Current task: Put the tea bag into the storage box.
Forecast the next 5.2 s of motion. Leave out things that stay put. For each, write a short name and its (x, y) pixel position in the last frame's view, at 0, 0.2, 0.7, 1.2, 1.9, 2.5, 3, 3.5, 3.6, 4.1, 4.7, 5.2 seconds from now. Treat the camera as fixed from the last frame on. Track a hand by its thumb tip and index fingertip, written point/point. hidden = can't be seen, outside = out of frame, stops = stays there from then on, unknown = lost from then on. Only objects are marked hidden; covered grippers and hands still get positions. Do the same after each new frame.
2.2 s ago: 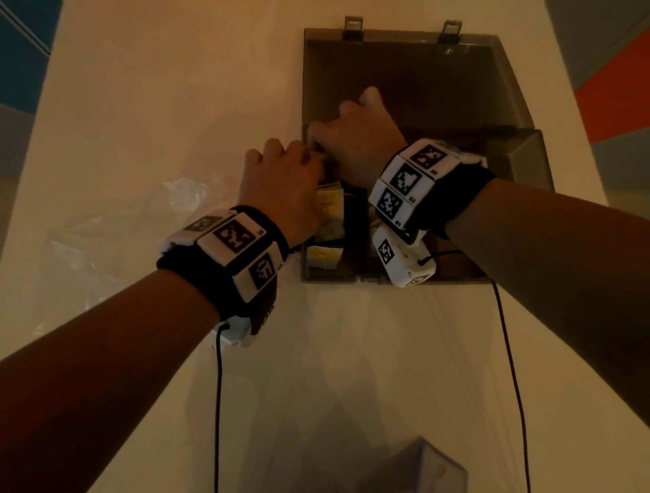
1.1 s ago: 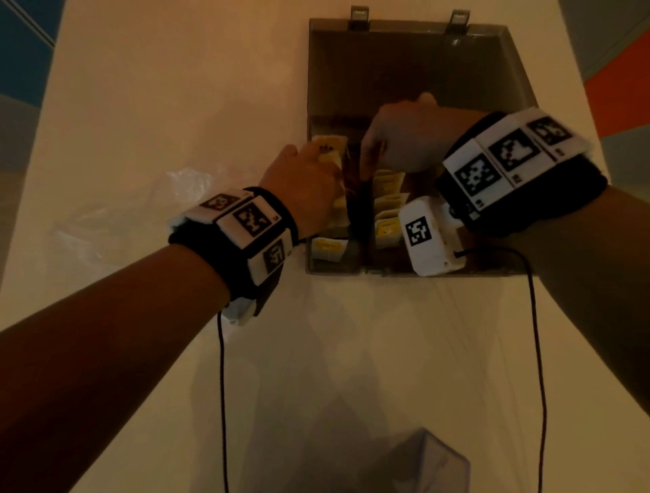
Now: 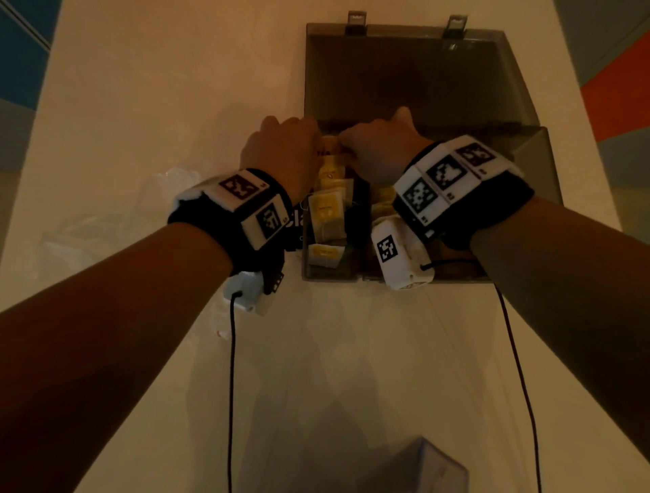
left hand: (318, 149)/(308, 141) (324, 168)/(324, 158) (337, 189)/(330, 173) (330, 186)/(312, 170) (286, 203)/(283, 182) (340, 259)/(338, 272) (298, 273)/(305, 273) (203, 297)/(230, 283) (183, 319)/(208, 295) (158, 416)/(181, 348) (187, 472)/(202, 410) (139, 457)/(170, 401)
right hand: (340, 147)/(345, 163) (335, 145)/(350, 156) (358, 184)/(353, 198) (357, 205)/(356, 220) (323, 251)/(335, 243) (338, 156)/(336, 124) (288, 165)/(318, 120) (414, 92)/(398, 120) (411, 113)/(374, 151) (441, 176)/(413, 157) (400, 251)/(388, 214) (460, 460)/(415, 336)

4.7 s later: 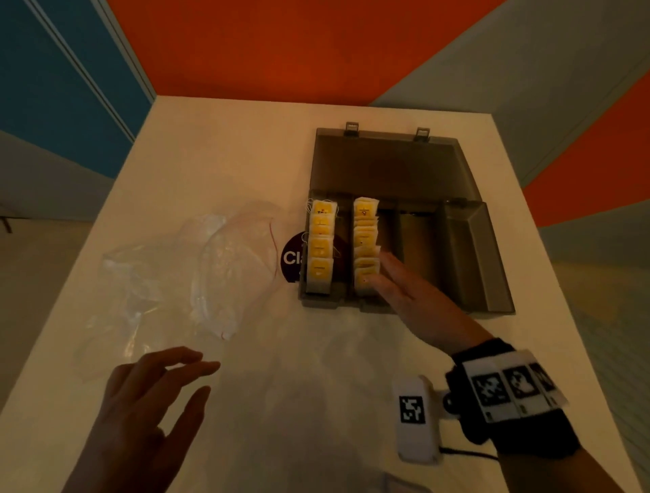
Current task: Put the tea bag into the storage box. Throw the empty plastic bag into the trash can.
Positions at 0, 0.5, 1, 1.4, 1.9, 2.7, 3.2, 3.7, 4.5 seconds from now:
clear plastic zip bag: (188, 280) (188, 280) (188, 280) (195, 271) (265, 303) (208, 272) (229, 302) (233, 300) (243, 365)
left hand: (211, 384)/(220, 361) (172, 392)/(190, 372) (164, 445)/(151, 408) (234, 302)/(218, 297) (228, 339)/(191, 352) (57, 314)/(72, 315) (176, 365)/(128, 288) (132, 386)/(149, 338) (183, 341)/(156, 318)
right hand: (366, 272)/(362, 250) (388, 390)/(379, 341) outside/(357, 396) (351, 435)/(334, 381) (300, 261)/(302, 235) (307, 289)/(253, 249) (289, 292)/(286, 324) (267, 366)/(292, 253) (286, 341)/(303, 354)

